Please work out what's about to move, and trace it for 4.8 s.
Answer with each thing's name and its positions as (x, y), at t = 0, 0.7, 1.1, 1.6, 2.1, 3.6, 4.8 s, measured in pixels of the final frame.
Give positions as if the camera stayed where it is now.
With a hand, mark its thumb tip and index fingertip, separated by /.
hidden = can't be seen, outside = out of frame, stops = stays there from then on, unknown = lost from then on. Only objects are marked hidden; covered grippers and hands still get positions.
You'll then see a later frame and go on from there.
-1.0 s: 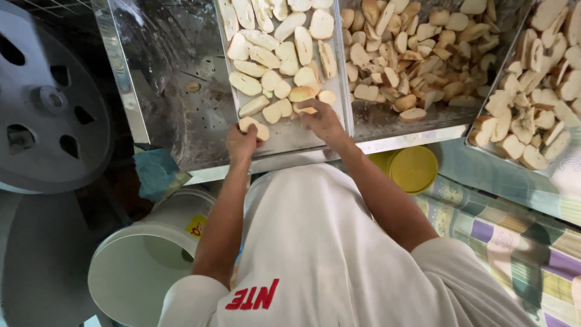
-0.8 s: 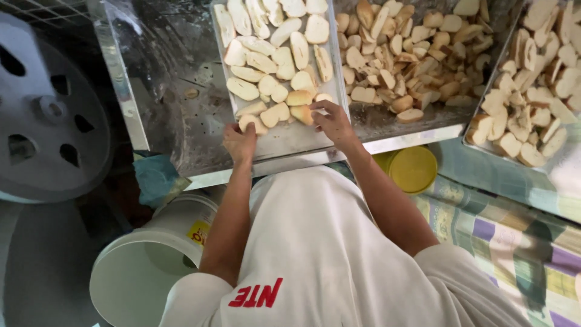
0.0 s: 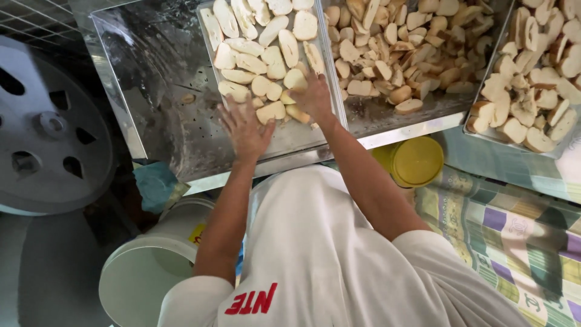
notched bread slice: (271, 112) (276, 118) (283, 107) (277, 111) stops
small round bread slice: (309, 93) (306, 92) (317, 87) (314, 99) (314, 99) (326, 106) (322, 89)
golden-crusted bread slice: (289, 96) (302, 109) (302, 109) (274, 127) (245, 142) (252, 139) (252, 139)
crusty bread end piece: (298, 114) (298, 114) (298, 114) (280, 143) (272, 137) hidden (281, 131)
left hand: (269, 117)/(245, 94) (271, 123)/(254, 104) (281, 119)/(273, 108) (277, 138)/(275, 135) (243, 154)/(238, 140) (309, 131)/(306, 115) (330, 135)/(325, 123)
right hand: (290, 95)/(307, 73) (314, 105)/(318, 95) (325, 102)/(331, 93) (287, 131)/(291, 121) (281, 134)/(281, 126) (329, 106)/(336, 105) (381, 77)/(389, 66)

